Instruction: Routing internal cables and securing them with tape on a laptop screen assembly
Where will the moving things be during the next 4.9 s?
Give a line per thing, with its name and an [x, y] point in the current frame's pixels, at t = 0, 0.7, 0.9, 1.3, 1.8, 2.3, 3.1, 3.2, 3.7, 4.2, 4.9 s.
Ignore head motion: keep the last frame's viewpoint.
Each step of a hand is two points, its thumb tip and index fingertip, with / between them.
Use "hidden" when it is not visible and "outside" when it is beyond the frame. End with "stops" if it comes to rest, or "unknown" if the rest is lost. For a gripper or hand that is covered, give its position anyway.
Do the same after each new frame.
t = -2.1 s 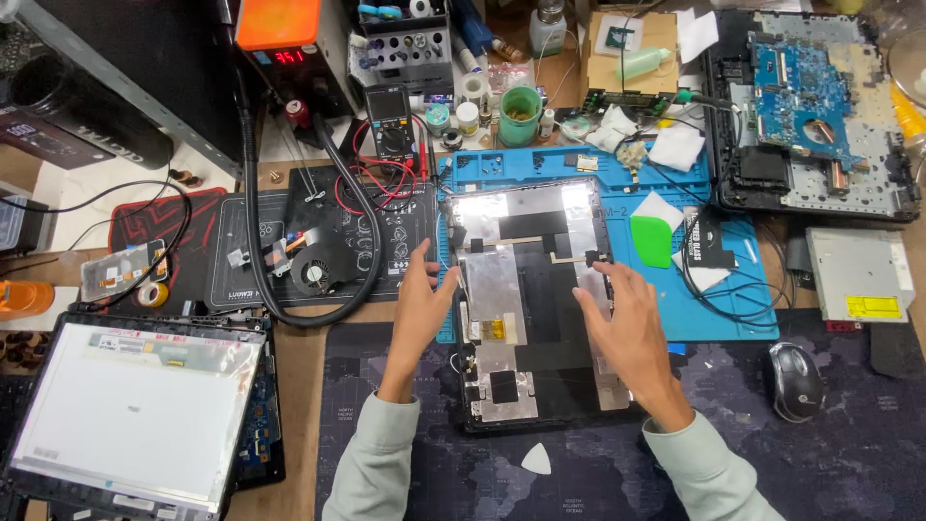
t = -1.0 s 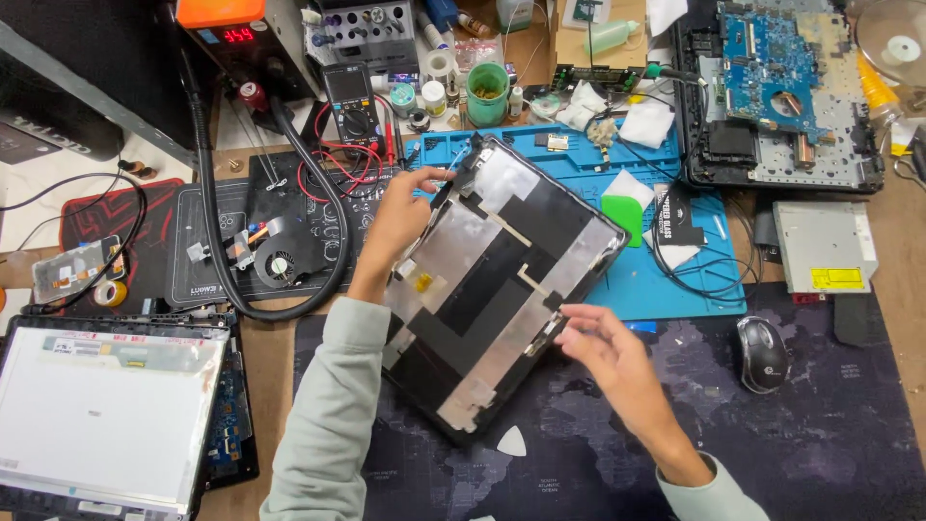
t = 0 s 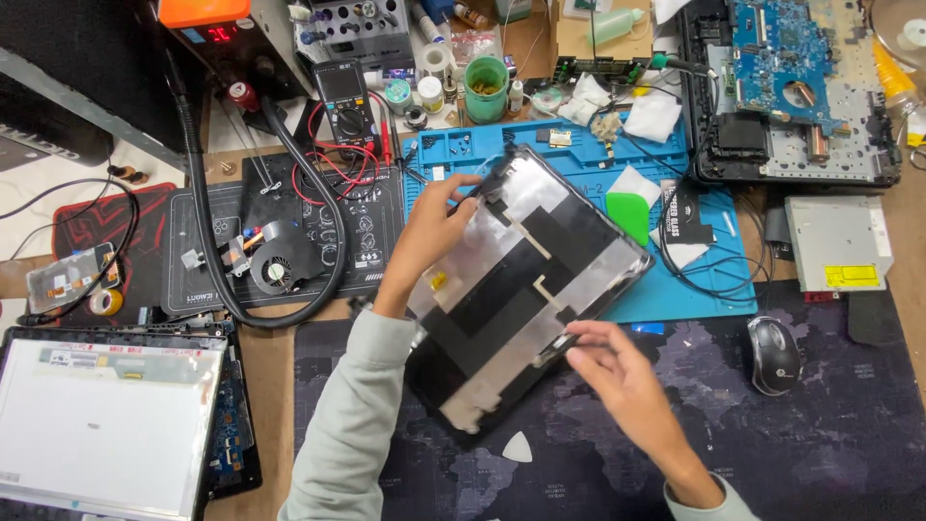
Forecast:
laptop screen back cover: [514, 292] [534, 288] [527, 285] [523, 290] [520, 281] [517, 283] [505, 300] [505, 300] [505, 300] [503, 301] [519, 295]
metal tweezers: hidden hidden hidden hidden hidden hidden hidden hidden hidden outside [561, 222]
thin white wire: [431, 359] [431, 359] [431, 359] [431, 359] [457, 364] [466, 331] [506, 356] stops
left hand: [471, 200]/[484, 179] [440, 303]/[444, 281] [444, 318]/[449, 298] [411, 329]/[427, 301] [372, 299]/[374, 276] [365, 303]/[369, 287] [385, 168]/[396, 162] [382, 151]/[395, 146] [384, 153]/[394, 151] [413, 168]/[421, 163] [440, 231]/[428, 220]
right hand: [572, 356]/[567, 333] [587, 221]/[575, 204] [597, 204]/[564, 186] [579, 210]/[557, 188] [552, 201]/[559, 181] [532, 199]/[538, 179] [461, 133]/[461, 132] [440, 100]/[442, 99] [388, 26]/[388, 12] outside [560, 243]/[567, 216]

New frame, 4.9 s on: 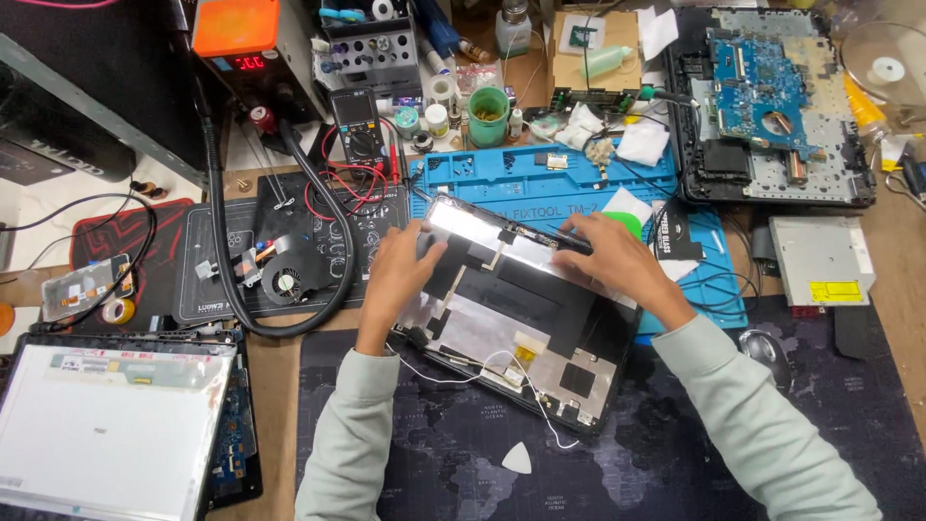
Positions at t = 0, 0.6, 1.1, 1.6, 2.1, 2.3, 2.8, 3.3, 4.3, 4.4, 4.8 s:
metal tweezers: [557, 239] [541, 217] [547, 214] [563, 212] [542, 227] [545, 219] [553, 217] [518, 204] [519, 223] stops
left hand: [443, 246]/[432, 236] [429, 277]/[414, 262] [421, 247]/[417, 231] [514, 327]/[508, 339] [473, 270]/[459, 284] [439, 219]/[440, 218] [466, 232]/[461, 229] [467, 234]/[460, 231] [484, 241]/[482, 234] stops
right hand: [557, 258]/[563, 233] [533, 239]/[543, 223] [538, 219]/[527, 205] [533, 220]/[524, 214] [522, 230]/[510, 221] [524, 230]/[521, 212] [536, 226]/[534, 217] [505, 216]/[503, 209] [505, 233]/[501, 225] stops

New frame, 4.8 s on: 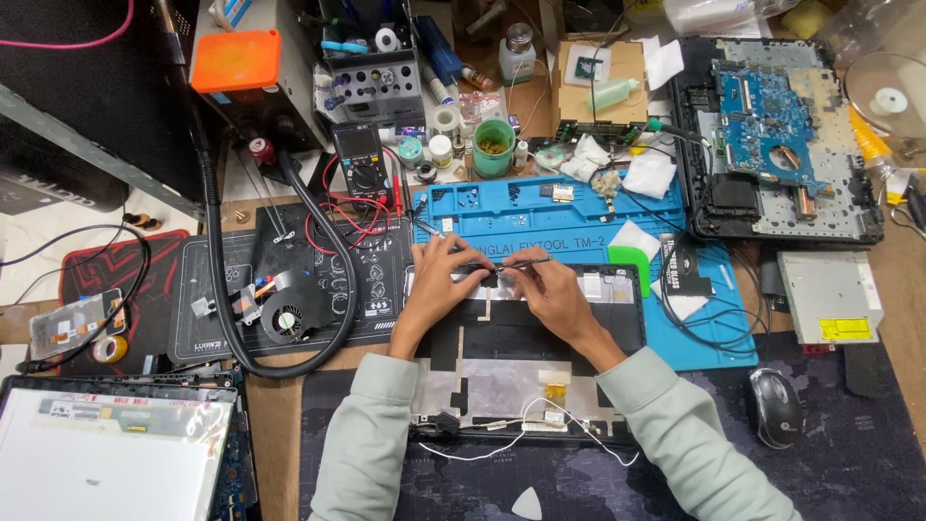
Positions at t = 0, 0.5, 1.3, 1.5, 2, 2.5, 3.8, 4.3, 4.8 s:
metal tweezers: [524, 263] [525, 263] [529, 263] [532, 261] [544, 250] [517, 268] [522, 283] [516, 281] [510, 277]
right hand: [508, 270]/[506, 266] [511, 268]/[507, 266] [511, 271]/[508, 269] [513, 268]/[510, 264] [525, 257]/[520, 253] [516, 291]/[498, 286] [537, 289]/[535, 282] [527, 286]/[531, 276] [521, 281]/[523, 274]

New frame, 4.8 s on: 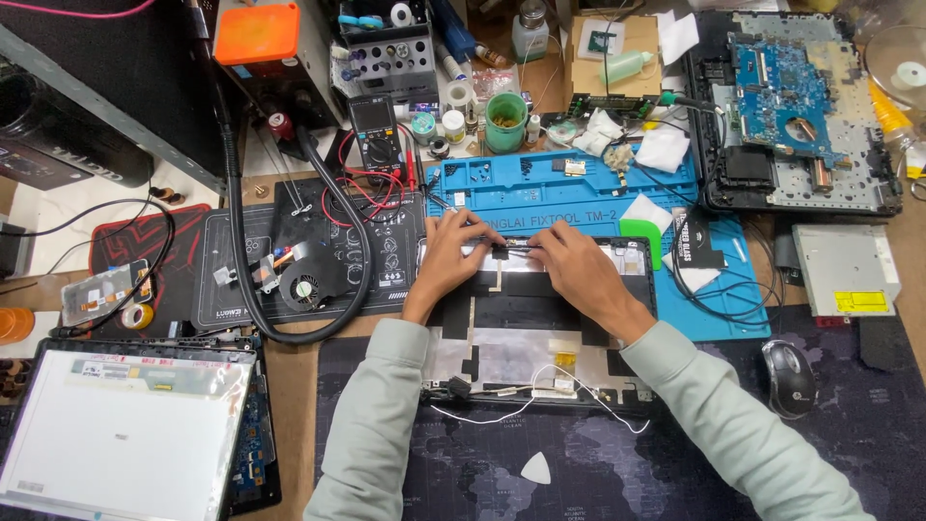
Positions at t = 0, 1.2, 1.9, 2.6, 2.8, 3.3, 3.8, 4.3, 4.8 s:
metal tweezers: [521, 247] [521, 248] [523, 252] [526, 248] [527, 246] [535, 244] [579, 236] [606, 253] [616, 325]
left hand: [492, 246]/[499, 245] [492, 248]/[498, 249] [490, 249]/[494, 247] [484, 259]/[490, 256] [468, 267]/[471, 261] [444, 297]/[434, 265] [441, 320]/[430, 266] [423, 254]/[446, 227] [498, 214]/[529, 201]
right hand: [532, 252]/[535, 245] [532, 253]/[535, 251] [536, 253]/[537, 249] [539, 251]/[540, 246] [538, 251]/[539, 246] [537, 251]/[540, 245] [575, 245]/[586, 229] [602, 264]/[616, 265] [620, 337]/[629, 338]

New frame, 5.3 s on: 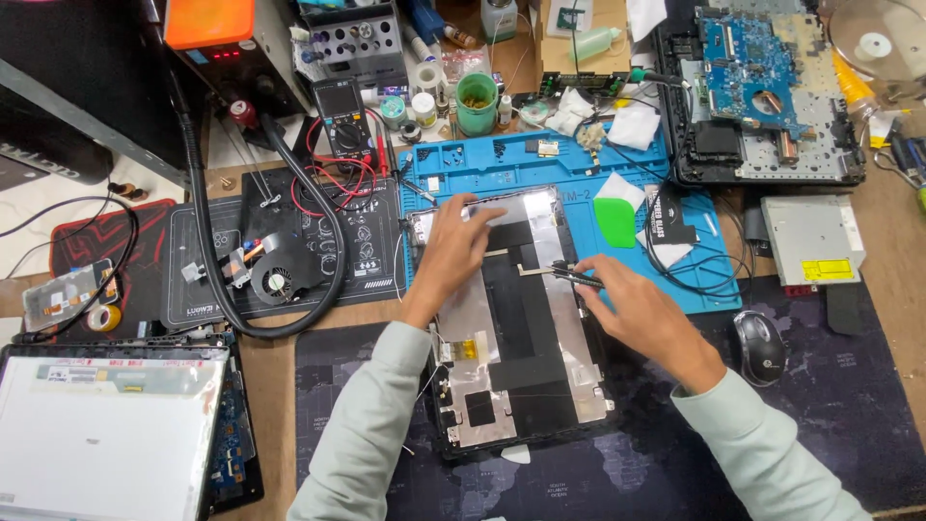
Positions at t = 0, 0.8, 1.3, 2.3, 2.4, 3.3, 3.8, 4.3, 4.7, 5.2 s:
metal tweezers: [577, 278] [539, 264] [540, 260] [538, 245] [537, 246] [581, 265] [507, 293] [501, 300] [490, 296] [486, 293]
beige flat ribbon cable: [499, 253] [499, 253] [499, 253] [510, 241] [508, 243] [491, 243] [483, 238] stops
left hand: [486, 230]/[504, 213] [498, 262]/[516, 247] [500, 264]/[517, 249] [501, 262]/[516, 241] [501, 262]/[516, 240] [489, 253]/[490, 240] [488, 246]/[482, 243] [486, 240]/[484, 241] [488, 241]/[486, 241] [440, 242]/[452, 231]
right hand: [584, 293]/[579, 273] [556, 269]/[550, 259] [557, 261]/[554, 260] [556, 246]/[554, 244] [557, 247]/[554, 245] [582, 276]/[578, 258] [515, 308]/[513, 299] [493, 302]/[495, 286] [476, 294]/[480, 277] [475, 294]/[478, 279]

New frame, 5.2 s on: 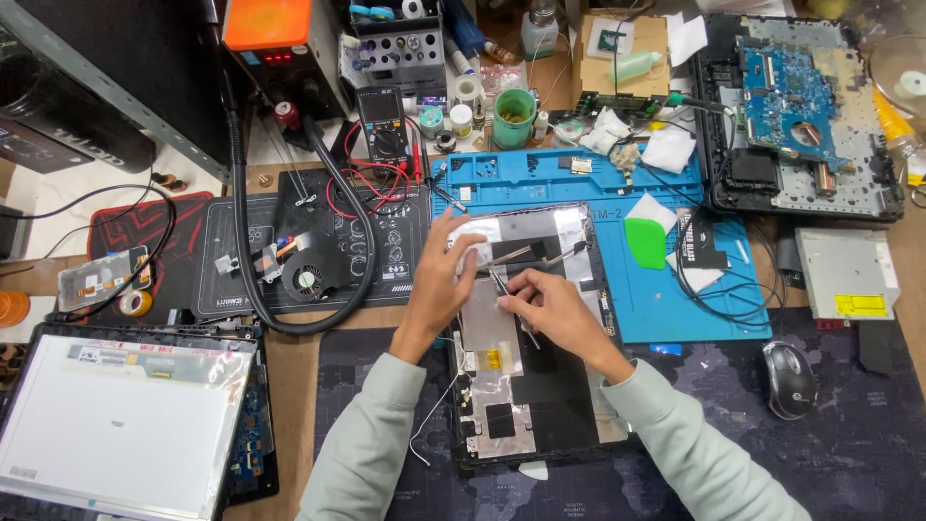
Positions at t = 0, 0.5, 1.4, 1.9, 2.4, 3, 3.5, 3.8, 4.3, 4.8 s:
metal tweezers: [514, 305] [503, 300] [494, 298] stops
left hand: [473, 252]/[485, 242] [459, 271]/[457, 237] [464, 275]/[463, 262] stops
right hand: [504, 305]/[506, 290] [496, 303]/[499, 290] [488, 302]/[492, 291] stops

